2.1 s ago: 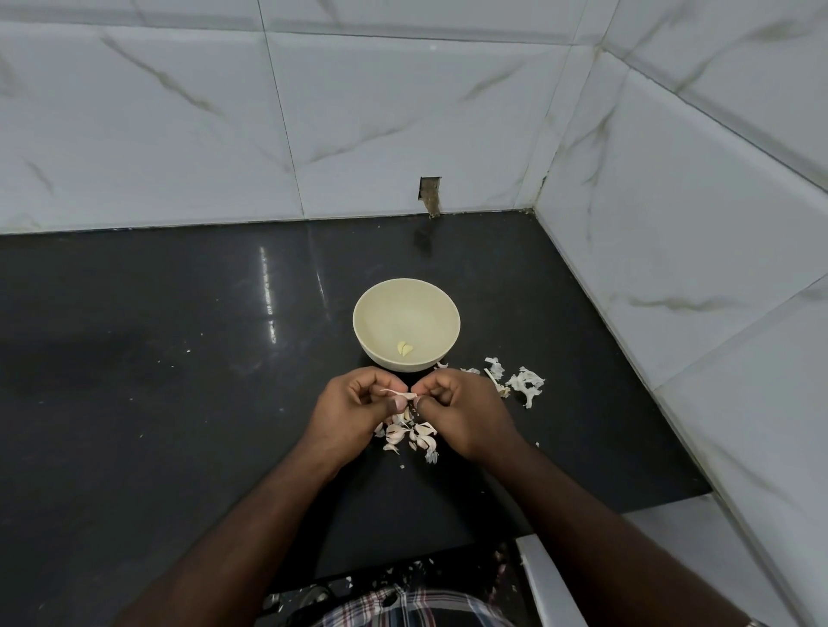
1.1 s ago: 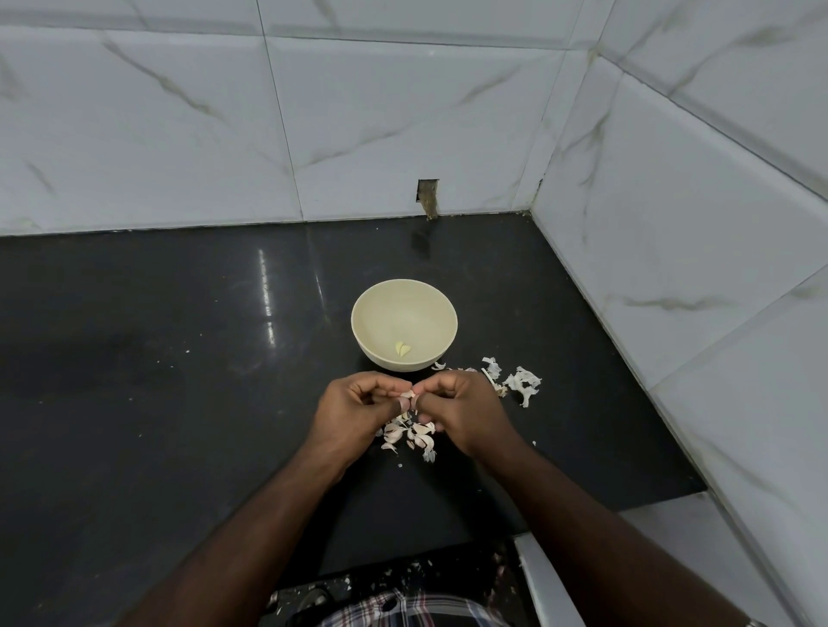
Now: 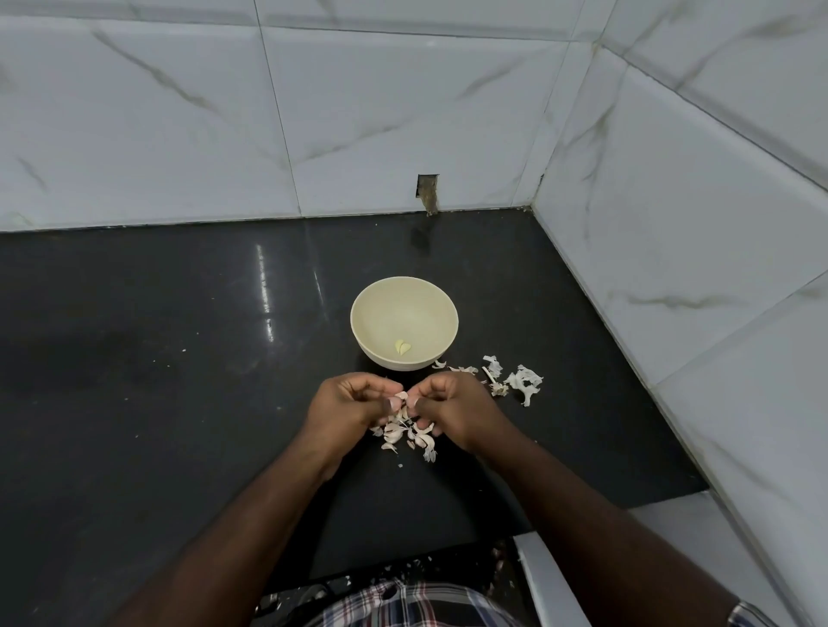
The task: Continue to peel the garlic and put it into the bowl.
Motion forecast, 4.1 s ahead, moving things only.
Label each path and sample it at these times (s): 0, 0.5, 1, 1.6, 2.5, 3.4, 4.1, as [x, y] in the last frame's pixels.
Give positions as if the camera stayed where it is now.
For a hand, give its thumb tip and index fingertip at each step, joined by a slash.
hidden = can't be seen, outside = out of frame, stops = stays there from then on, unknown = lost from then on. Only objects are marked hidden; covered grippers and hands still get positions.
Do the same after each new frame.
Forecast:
small garlic clove: [402, 396] [405, 400] [407, 405] [394, 401] [413, 389] [406, 375] [423, 379]
left hand: [396, 407]/[399, 393] [390, 414]/[406, 412] [404, 406]/[406, 396] [396, 401]/[396, 381] [411, 396]/[414, 385] [407, 378]/[406, 365] [419, 388]/[422, 372]
right hand: [415, 404]/[408, 406] [430, 428]/[419, 435] [411, 409]/[416, 405] [417, 417]/[417, 412] [418, 389]/[413, 394] [449, 387]/[451, 397] [437, 382]/[434, 379]

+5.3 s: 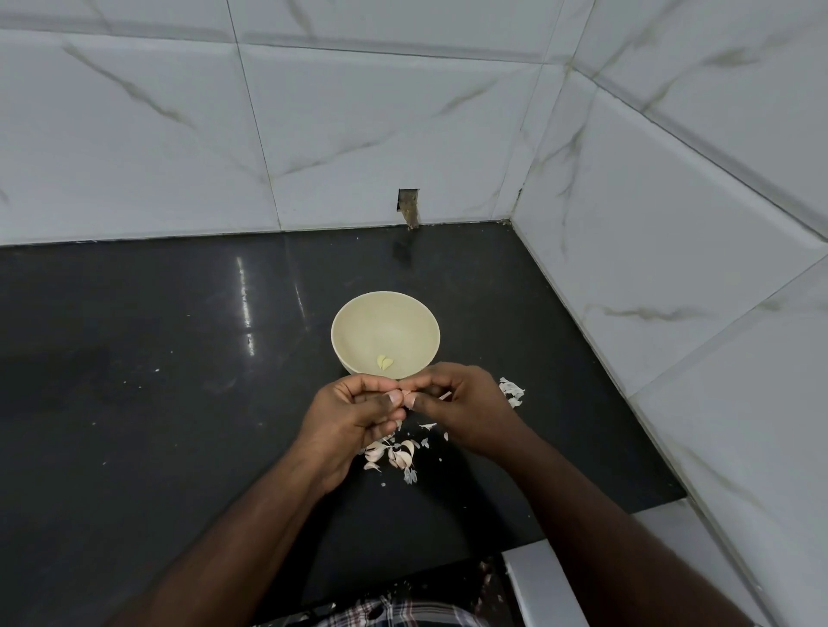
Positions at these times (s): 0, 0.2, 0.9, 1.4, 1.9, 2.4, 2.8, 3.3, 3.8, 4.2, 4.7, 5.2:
left hand: [400, 395]/[400, 390] [403, 401]/[401, 390] [393, 408]/[400, 406] [394, 408]/[402, 401] [391, 404]/[392, 388] [390, 401]/[396, 386] [394, 403]/[396, 391] [383, 393]/[387, 385] [389, 394]/[394, 389] [391, 404]/[396, 394] stops
right hand: [409, 399]/[399, 387] [410, 394]/[408, 392] [406, 406]/[406, 412] [414, 413]/[406, 409] [407, 407]/[401, 412] [405, 405]/[403, 411] [409, 401]/[404, 408] [446, 401]/[446, 404] [409, 401]/[405, 394] [407, 409]/[403, 411] stops

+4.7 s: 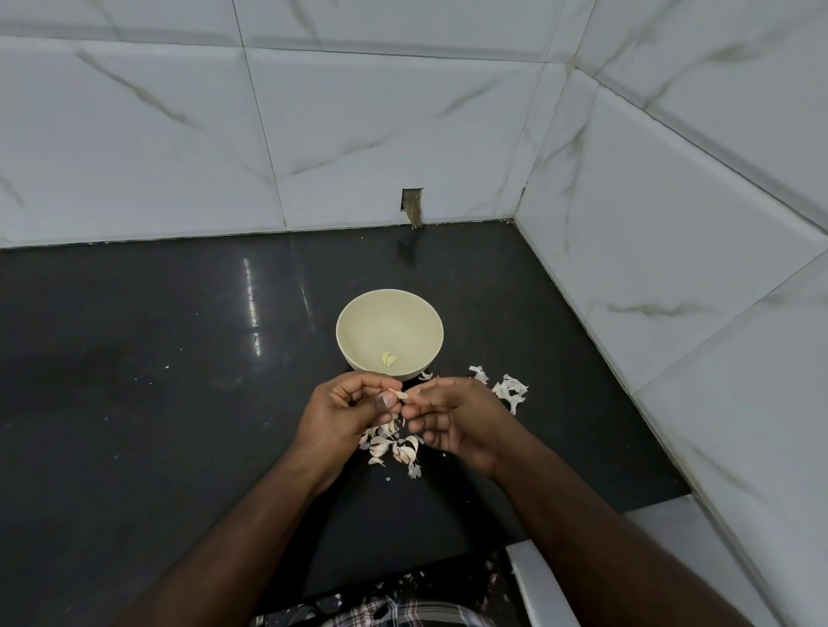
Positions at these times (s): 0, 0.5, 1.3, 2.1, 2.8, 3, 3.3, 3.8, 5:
right hand: [407, 400]/[404, 399] [409, 400]/[404, 404] [446, 393]/[442, 386] [405, 403]/[404, 401] [419, 402]/[419, 405] [422, 401]/[416, 404] [412, 396]/[408, 391] [406, 398]/[402, 389] [423, 397]/[422, 395]

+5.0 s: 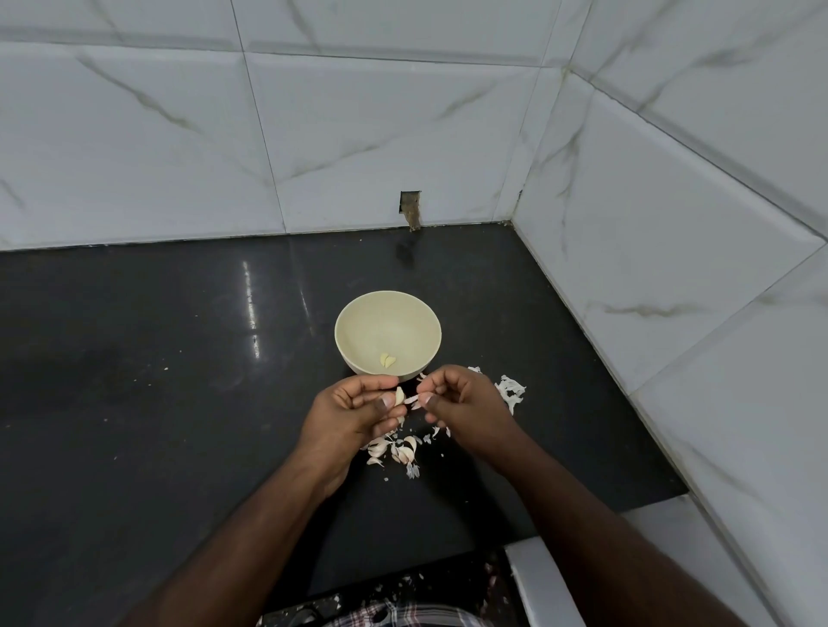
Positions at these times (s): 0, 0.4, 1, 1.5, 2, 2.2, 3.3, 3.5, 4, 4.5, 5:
small garlic clove: [400, 396] [395, 401] [401, 402] [401, 398] [415, 370] [389, 363] stops
left hand: [393, 399]/[397, 383] [393, 405]/[402, 390] [399, 400]/[403, 404] [392, 395]/[398, 402] [365, 395]/[381, 393] [349, 405]/[369, 389] [375, 410]/[375, 408] [396, 420]/[395, 417] [393, 427]/[392, 414] [385, 412]/[382, 401] [385, 408]/[388, 398]
right hand: [421, 398]/[420, 395] [448, 391]/[441, 388] [406, 405]/[396, 396] [415, 394]/[403, 384] [412, 373]/[412, 363] [406, 353]/[398, 339] [391, 430]/[392, 410] [395, 432]/[397, 412] [396, 414]/[396, 405] [388, 405]/[389, 408] [404, 410]/[392, 410]

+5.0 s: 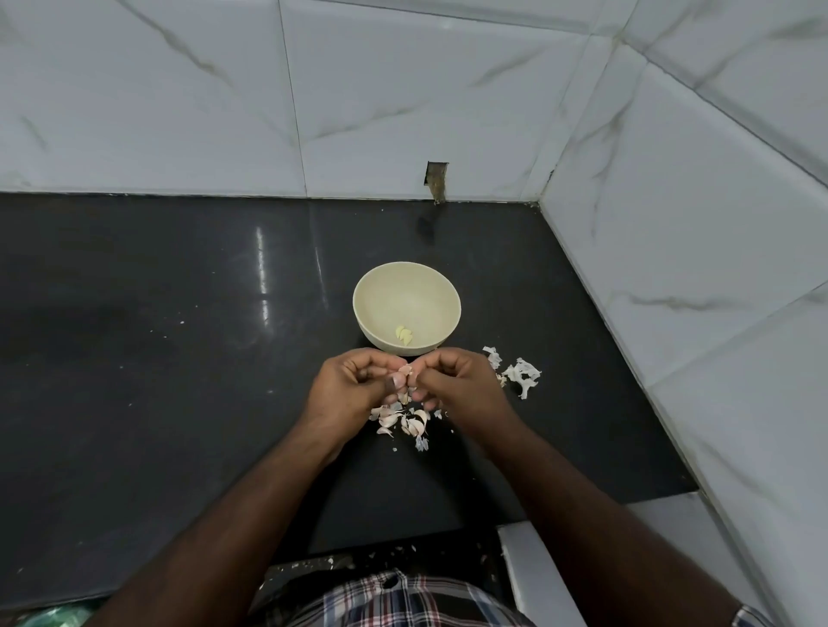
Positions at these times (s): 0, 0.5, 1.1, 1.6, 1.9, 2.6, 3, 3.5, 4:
left hand: [401, 379]/[404, 368] [409, 374]/[411, 364] [407, 375]/[412, 365] [406, 381]/[413, 369] [410, 380]/[418, 370] [402, 371]/[409, 363] [400, 368]/[408, 358] [409, 365]/[416, 367] [406, 362]/[412, 363]
right hand: [420, 381]/[408, 380] [438, 385]/[433, 390] [419, 372]/[413, 374] [419, 380]/[416, 383] [422, 376]/[422, 380] [414, 367]/[410, 352] [436, 369]/[428, 361] [424, 374]/[419, 357] [440, 378]/[438, 382]

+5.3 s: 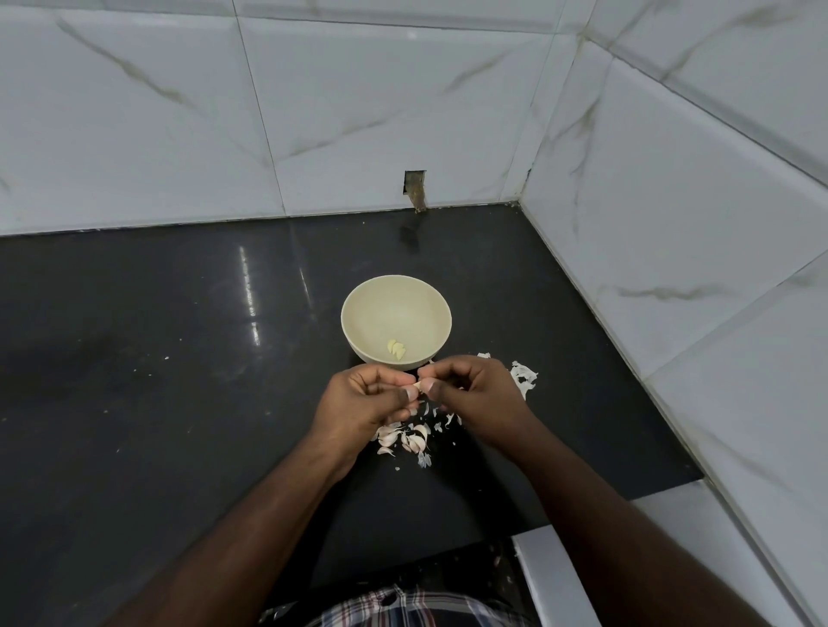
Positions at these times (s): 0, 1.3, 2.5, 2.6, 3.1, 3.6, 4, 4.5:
pinkish garlic clove: [417, 388] [416, 394] [420, 387] [420, 392] [424, 404] [423, 390] [423, 387] [412, 385]
left hand: [414, 394]/[413, 386] [411, 401]/[411, 395] [418, 394]/[417, 388] [419, 399]/[418, 392] [409, 400]/[426, 392] [418, 394]/[423, 374] [421, 394]/[420, 378] [400, 385]/[415, 378]
right hand: [424, 383]/[420, 372] [431, 396]/[422, 380] [426, 388]/[423, 385] [425, 393]/[423, 392] [432, 411]/[430, 404] [434, 393]/[426, 389] [431, 388]/[423, 388] [470, 379]/[466, 368]

